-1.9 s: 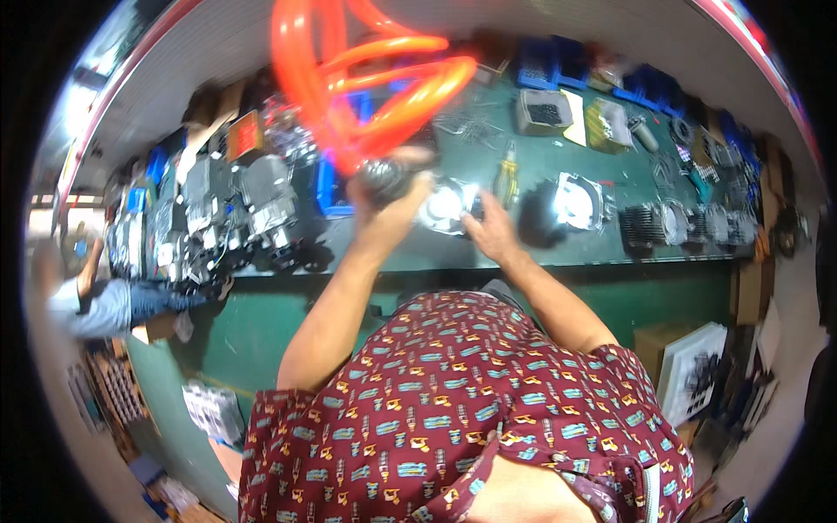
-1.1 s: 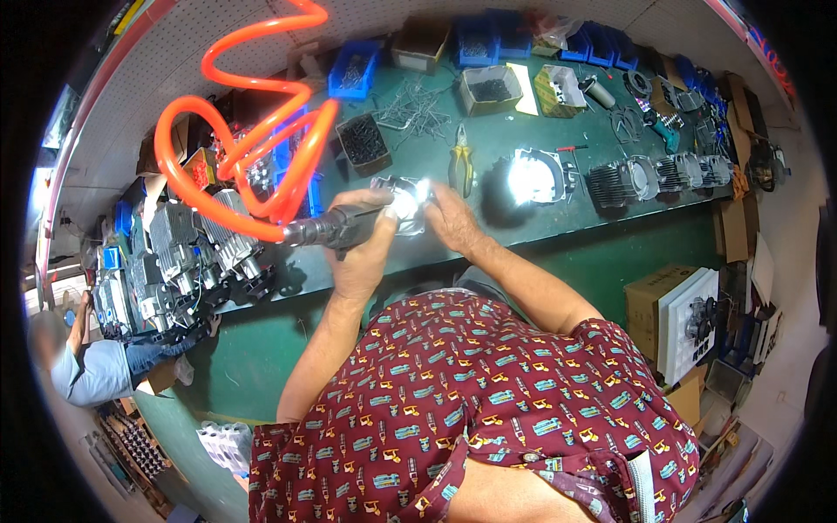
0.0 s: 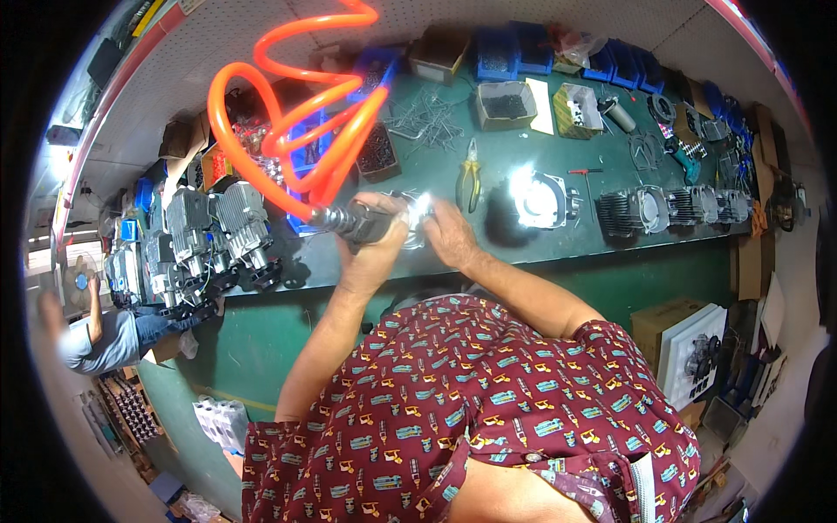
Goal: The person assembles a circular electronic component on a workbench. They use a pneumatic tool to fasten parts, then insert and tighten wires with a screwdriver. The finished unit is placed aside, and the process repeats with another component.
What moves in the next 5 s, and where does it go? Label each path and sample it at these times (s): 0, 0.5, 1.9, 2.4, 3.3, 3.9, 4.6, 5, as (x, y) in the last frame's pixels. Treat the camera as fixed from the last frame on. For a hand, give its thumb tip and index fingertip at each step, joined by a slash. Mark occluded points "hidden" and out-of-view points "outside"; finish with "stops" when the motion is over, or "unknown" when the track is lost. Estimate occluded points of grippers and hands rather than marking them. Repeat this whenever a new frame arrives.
pneumatic screwdriver with orange coiled hose: (356, 221) (383, 237) (288, 176) (351, 211) (335, 206) (346, 193) stops
round aluminium motor housing: (412, 218) hidden (401, 211) (401, 216) (386, 225) (386, 225) (395, 219) (397, 219)
red T-handle hex key: (583, 173) (583, 173) (583, 173) (583, 173) (583, 173) (581, 138) hidden hidden
small black hand tool: hidden hidden hidden hidden hidden (331, 223) (354, 252) (371, 251)
left hand: (406, 217)/(392, 208) (423, 230)/(421, 218) (322, 201)/(313, 189) (361, 232)/(348, 225) (334, 234)/(322, 219) (349, 210)/(336, 194) (378, 257)/(379, 249) (384, 258)/(386, 251)
right hand: (427, 221)/(429, 195) (421, 217)/(422, 192) (430, 211)/(431, 186) (426, 221)/(439, 189) (579, 215)/(583, 206) (592, 173)/(591, 177) (432, 245)/(431, 186) (430, 243)/(425, 192)

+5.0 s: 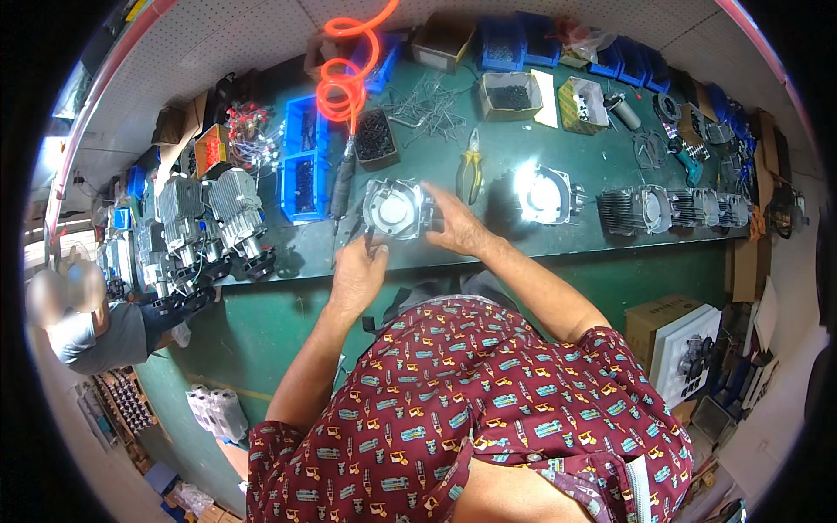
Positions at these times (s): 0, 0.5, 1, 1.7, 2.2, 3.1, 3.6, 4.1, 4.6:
round aluminium motor housing: (395, 209) (390, 211) (385, 212) (386, 217) (382, 212) (410, 217) hidden hidden hidden
small black hand tool: (369, 242) (399, 217) (401, 235) (403, 241) (388, 227) (496, 98) (664, 202) (726, 269) (744, 227)
left hand: (382, 250)/(383, 242) (399, 235)/(397, 233) (395, 244)/(397, 237) (386, 256)/(395, 241) (390, 238)/(383, 237) (505, 110)/(511, 93) (672, 306)/(676, 299) (726, 276)/(728, 272) (745, 232)/(746, 226)
right hand: (429, 235)/(426, 182) (423, 235)/(423, 183) (414, 240)/(415, 184) (412, 243)/(409, 188) (400, 234)/(398, 185) (574, 285)/(580, 279) (570, 372)/(568, 375) (660, 306)/(659, 304) (739, 240)/(743, 238)

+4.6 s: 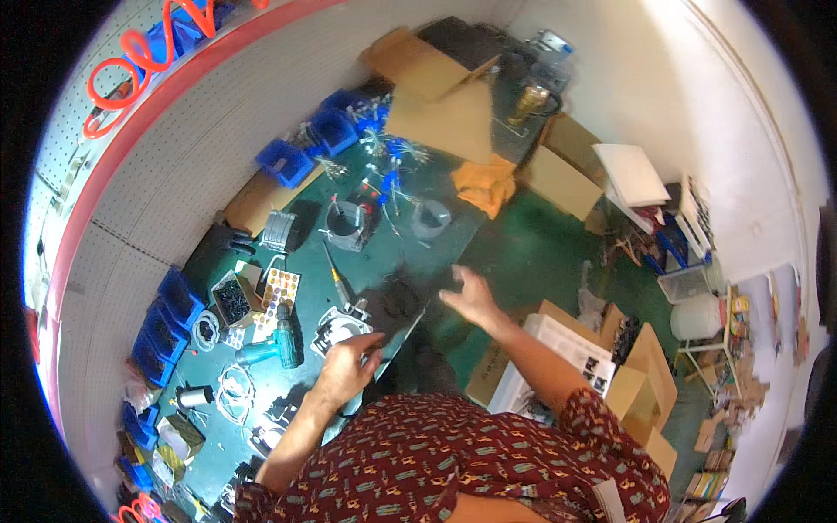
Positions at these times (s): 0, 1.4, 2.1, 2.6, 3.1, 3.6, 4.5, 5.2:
small black hand tool: (368, 353) hidden hidden (291, 319) hidden hidden hidden hidden
bunch of wires with blue caps and white connectors: (388, 187) (377, 181) (383, 157) (375, 245) (375, 302) (359, 297) stops
left hand: (378, 355)/(379, 337) (380, 303)/(372, 293) (350, 276)/(340, 250) (304, 337)/(303, 336) (322, 381)/(324, 386) (336, 378)/(341, 380) stops
right hand: (441, 294)/(455, 268) (377, 192)/(387, 186) (375, 178)/(379, 177) (359, 282)/(361, 274) (366, 315)/(367, 300) (354, 312)/(350, 298) stops

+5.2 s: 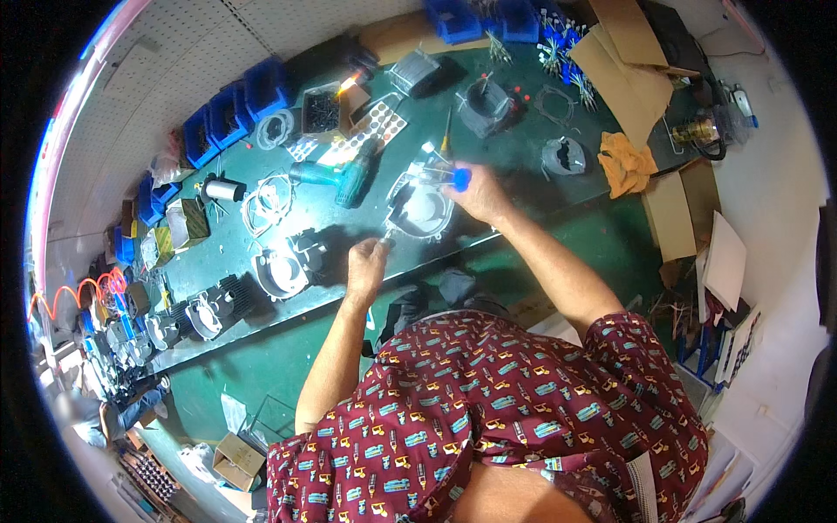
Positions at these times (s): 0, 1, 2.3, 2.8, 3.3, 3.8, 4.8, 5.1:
wire with blue cap and metal tip: (385, 242) (374, 251) (394, 252) (401, 267) (389, 257) (395, 263) (394, 258) (401, 247)
left hand: (385, 238)/(390, 250) (392, 234)/(386, 239) (402, 241)/(400, 248) (398, 239)/(407, 247) (397, 237)/(401, 248) (396, 239)/(405, 243) (401, 237)/(410, 246) (406, 239)/(414, 244)
right hand: (442, 189)/(443, 169) (443, 187)/(439, 169) (435, 184)/(433, 166) (434, 184)/(429, 163) (433, 183)/(426, 162) (434, 184)/(429, 164) (438, 185)/(432, 164) (443, 183)/(440, 161)

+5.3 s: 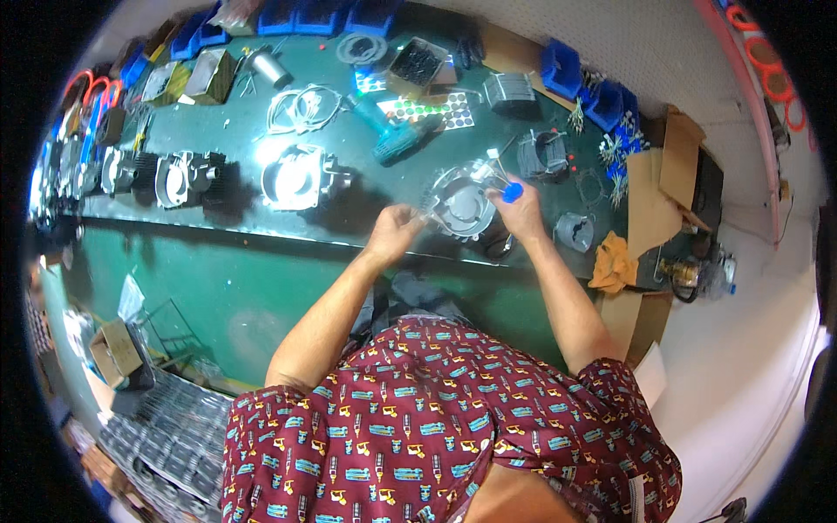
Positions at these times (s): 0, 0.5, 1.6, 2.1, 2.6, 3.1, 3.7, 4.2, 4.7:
bunch of wires with blue caps and white connectors: (511, 192) (516, 186) (496, 185) (496, 183) (494, 185) (495, 185) (493, 183) (492, 182) (547, 191)
wire with blue cap and metal tip: (416, 222) (381, 233) (407, 219) (404, 241) (406, 223) (407, 216) (402, 220) (395, 235) (400, 225)
left hand: (426, 217)/(424, 223) (431, 215)/(419, 214) (418, 213)/(406, 218) (413, 206)/(412, 215) (417, 214)/(410, 220) (416, 212)/(406, 216) (418, 211)/(411, 217) (414, 211)/(412, 219) (412, 200)/(414, 202)
right hand: (488, 191)/(491, 174) (490, 186)/(494, 172) (479, 187)/(489, 167) (478, 186)/(485, 168) (478, 186)/(483, 169) (478, 187)/(484, 169) (476, 187)/(481, 170) (478, 185)/(482, 169) (517, 188)/(520, 183)

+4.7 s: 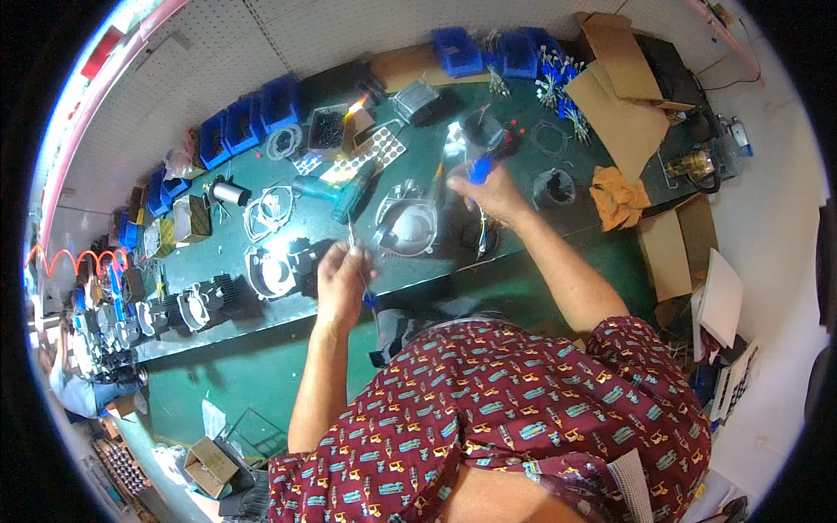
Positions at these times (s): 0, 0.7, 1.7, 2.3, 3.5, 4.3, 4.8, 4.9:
bunch of wires with blue caps and white connectors: (479, 170) (514, 162) (496, 204) (474, 189) (449, 200) stops
wire with blue cap and metal tip: (361, 271) (463, 219) (478, 178) hidden hidden hidden hidden hidden
wire with blue cap and metal tip: hidden hidden (402, 195) (321, 254) (377, 264) (380, 283) stops
left hand: (359, 246)/(364, 247) (471, 222)/(459, 206) (392, 190)/(386, 189) (329, 266)/(330, 271) (378, 260)/(382, 270) (380, 255)/(387, 264) stops
right hand: (448, 184)/(452, 179) (477, 159)/(476, 160) (454, 213)/(483, 166) (447, 194)/(455, 184) (429, 210)/(437, 201) stops

